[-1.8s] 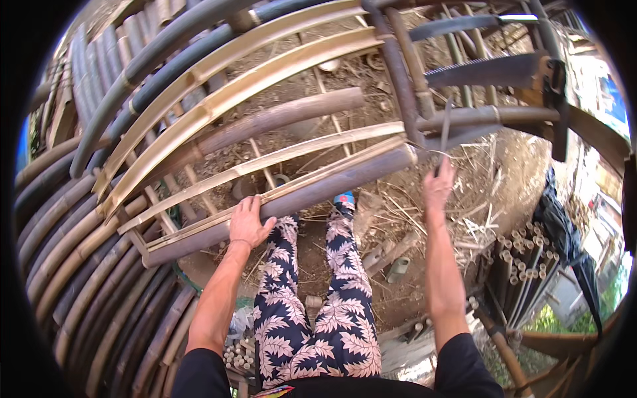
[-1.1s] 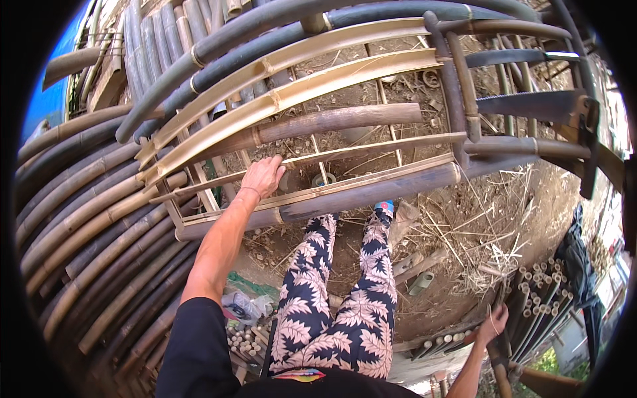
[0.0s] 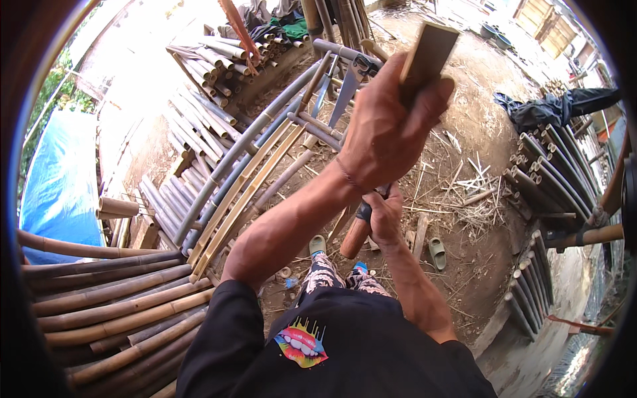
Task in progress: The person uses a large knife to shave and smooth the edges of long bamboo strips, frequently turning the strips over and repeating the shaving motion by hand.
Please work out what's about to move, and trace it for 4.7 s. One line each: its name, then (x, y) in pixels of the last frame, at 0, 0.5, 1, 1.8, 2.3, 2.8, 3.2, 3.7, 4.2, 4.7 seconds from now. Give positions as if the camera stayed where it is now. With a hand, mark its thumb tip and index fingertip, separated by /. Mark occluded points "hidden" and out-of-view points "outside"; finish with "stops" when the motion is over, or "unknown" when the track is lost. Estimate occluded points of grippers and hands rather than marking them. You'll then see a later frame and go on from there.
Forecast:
large knife with wooden handle: (370, 202) (419, 236) (394, 198) (416, 197) (386, 198) (386, 171) (369, 177) (365, 206) (354, 198) (355, 211)
long bamboo strip: (388, 159) (364, 189) (379, 193) (392, 203) (371, 168) (372, 164) (362, 158) (349, 153) (336, 155) (357, 168)
thin split bamboo strip: hidden hidden hidden hidden hidden hidden hidden (334, 149) (330, 157) (363, 164)
left hand: (445, 89)/(431, 75) (367, 176)/(367, 162) (382, 187)/(383, 166) (480, 138)/(451, 128) (399, 101)/(398, 109) (407, 102)/(400, 102) (394, 91)/(386, 91) (363, 180)/(359, 170) (355, 167)/(352, 167) (348, 152)/(342, 151)
right hand: (366, 192)/(371, 172) (412, 250)/(412, 234) (391, 238)/(401, 222) (407, 213)/(412, 213) (381, 211)/(389, 212) (384, 183)/(392, 189) (365, 184)/(374, 192) (360, 217)/(364, 219) (352, 220)/(359, 222) (352, 224)/(354, 229)

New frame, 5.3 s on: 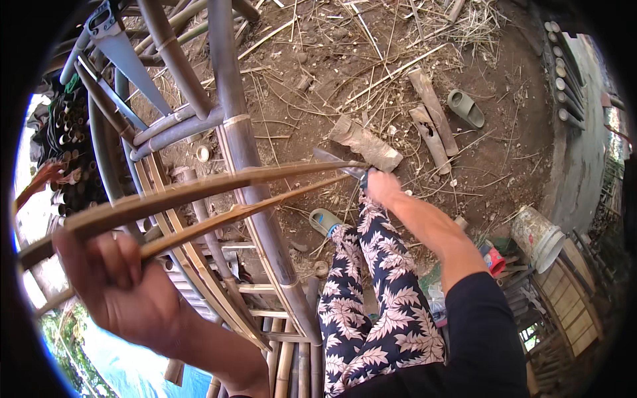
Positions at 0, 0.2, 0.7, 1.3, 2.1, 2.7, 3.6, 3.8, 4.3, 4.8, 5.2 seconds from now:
large knife with wooden handle: (350, 170) (365, 170) (578, 252) hidden outside (536, 288) (414, 237) (423, 195) (361, 158) (338, 190) (385, 162)
long bamboo strip: (224, 183) (164, 200) hidden hidden hidden hidden hidden hidden (357, 219) (348, 211) (317, 247)
thin split bamboo strip: (224, 219) (210, 211) (120, 362) (54, 259) (169, 231) (229, 218) stops
left hand: (65, 260)/(63, 230) (56, 253)/(55, 218) unknown
right hand: (371, 185)/(375, 183) (377, 187)/(382, 180) (489, 329)/(505, 290) unknown

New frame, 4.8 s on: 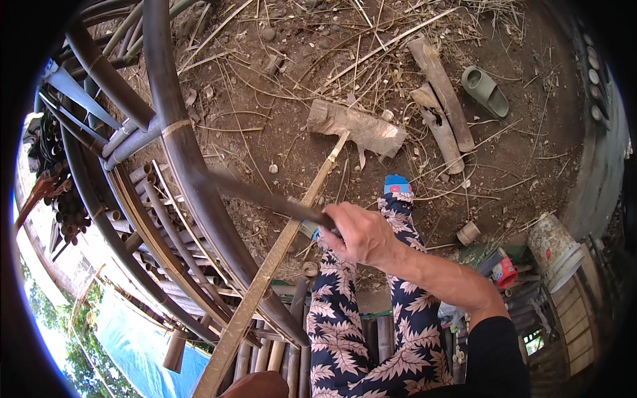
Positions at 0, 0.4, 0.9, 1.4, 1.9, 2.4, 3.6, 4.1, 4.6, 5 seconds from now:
large knife with wooden handle: (289, 209) (360, 166) hidden hidden hidden hidden hidden hidden hidden hidden
long bamboo strip: (274, 259) (198, 329) outside hidden hidden hidden hidden hidden hidden hidden
right hand: (331, 213)/(342, 208) (363, 190)/(360, 181) unknown

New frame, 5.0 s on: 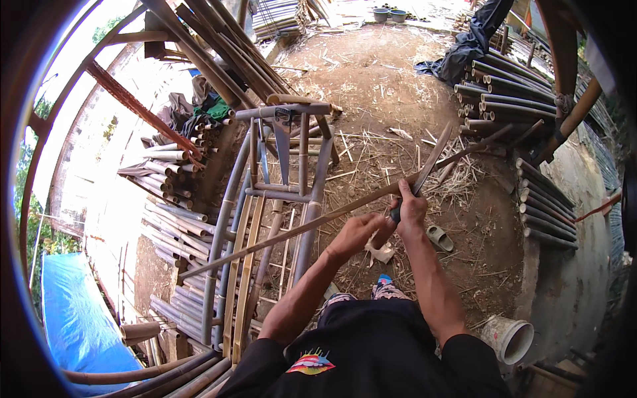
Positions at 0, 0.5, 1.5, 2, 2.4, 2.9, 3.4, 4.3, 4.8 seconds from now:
large knife with wooden handle: (420, 179) (397, 167) (412, 172) (523, 116) (394, 188) (434, 143) (415, 170) (403, 183) (427, 171)
long bamboo strip: (363, 202) (370, 199) (396, 198) (365, 233) (369, 185) (395, 200) (399, 198) (390, 194) (395, 215)
left hand: (376, 217)/(379, 211) (353, 238)/(358, 236) (319, 289)/(321, 285) (270, 316)/(265, 322) (351, 225)/(359, 230) (351, 260)/(357, 248) (327, 289)/(335, 279) (361, 240)/(366, 244) (352, 271)/(356, 269)
right hand: (401, 179)/(398, 187) (405, 186)/(416, 194) (432, 172)/(445, 176) (521, 129)/(529, 144) (400, 200)/(414, 204) (433, 165)/(439, 178) (432, 178)/(438, 183) (412, 196)/(426, 203) (429, 189)/(442, 195)

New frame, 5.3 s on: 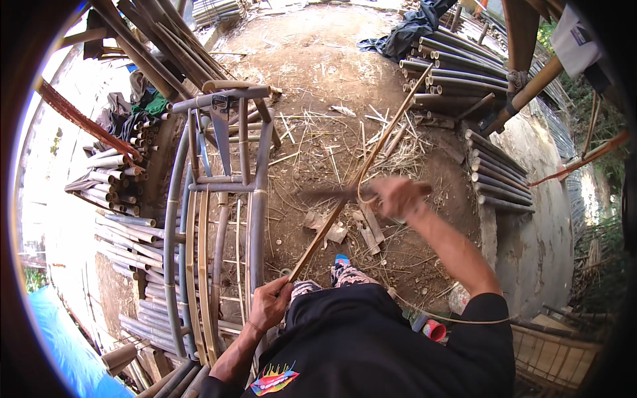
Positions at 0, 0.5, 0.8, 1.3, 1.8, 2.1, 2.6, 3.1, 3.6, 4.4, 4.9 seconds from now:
large knife with wooden handle: (356, 193) (432, 127) (472, 116) (322, 203) (365, 156) (336, 164) (375, 133) (407, 110) (396, 114) (335, 179) (448, 135)
long bamboo strip: (343, 201) (351, 204) (326, 218) (328, 191) (342, 204) (341, 174) (350, 197) (355, 206) (356, 193) (330, 196) (329, 226)
left hand: (290, 289)/(291, 284) (258, 312)/(258, 315) (246, 314)/(246, 314) (315, 220)/(319, 212) (299, 270)/(315, 266) (329, 195)/(339, 194) (325, 238)/(331, 237) (285, 287)/(306, 295) (326, 238)/(335, 240) (315, 241)/(314, 239) (287, 294)/(288, 283)
right hand: (372, 184)/(386, 184) (437, 138)/(451, 145) (469, 126)/(477, 141) (329, 221)/(348, 216) (371, 174)/(386, 176) (351, 180)/(366, 181) (379, 156)/(388, 164) (413, 133)/(421, 140) (395, 150)/(407, 151) (353, 191)/(368, 188) (445, 129)/(436, 146)

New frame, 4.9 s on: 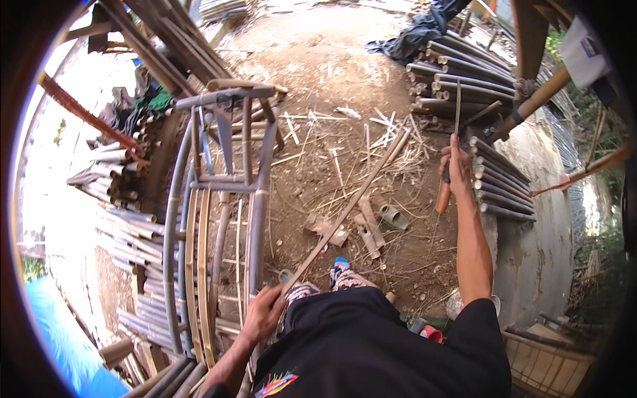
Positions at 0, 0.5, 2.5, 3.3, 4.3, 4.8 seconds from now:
large knife with wooden handle: (453, 144) (321, 205) (273, 135) (200, 157) (215, 188) (244, 153)
long bamboo strip: (328, 234) (320, 205) (170, 217) (205, 270) (220, 256) (230, 244)
left hand: (284, 300)/(286, 289) (312, 236)/(316, 233) (175, 234)/(184, 237) (211, 259)/(216, 272) (222, 250)/(225, 254) (229, 247)/(233, 255)
right hand: (450, 138)/(440, 155) (341, 218)/(355, 212) (259, 137)/(268, 141) (191, 154)/(194, 158) (210, 192)/(212, 192) (245, 159)/(240, 154)

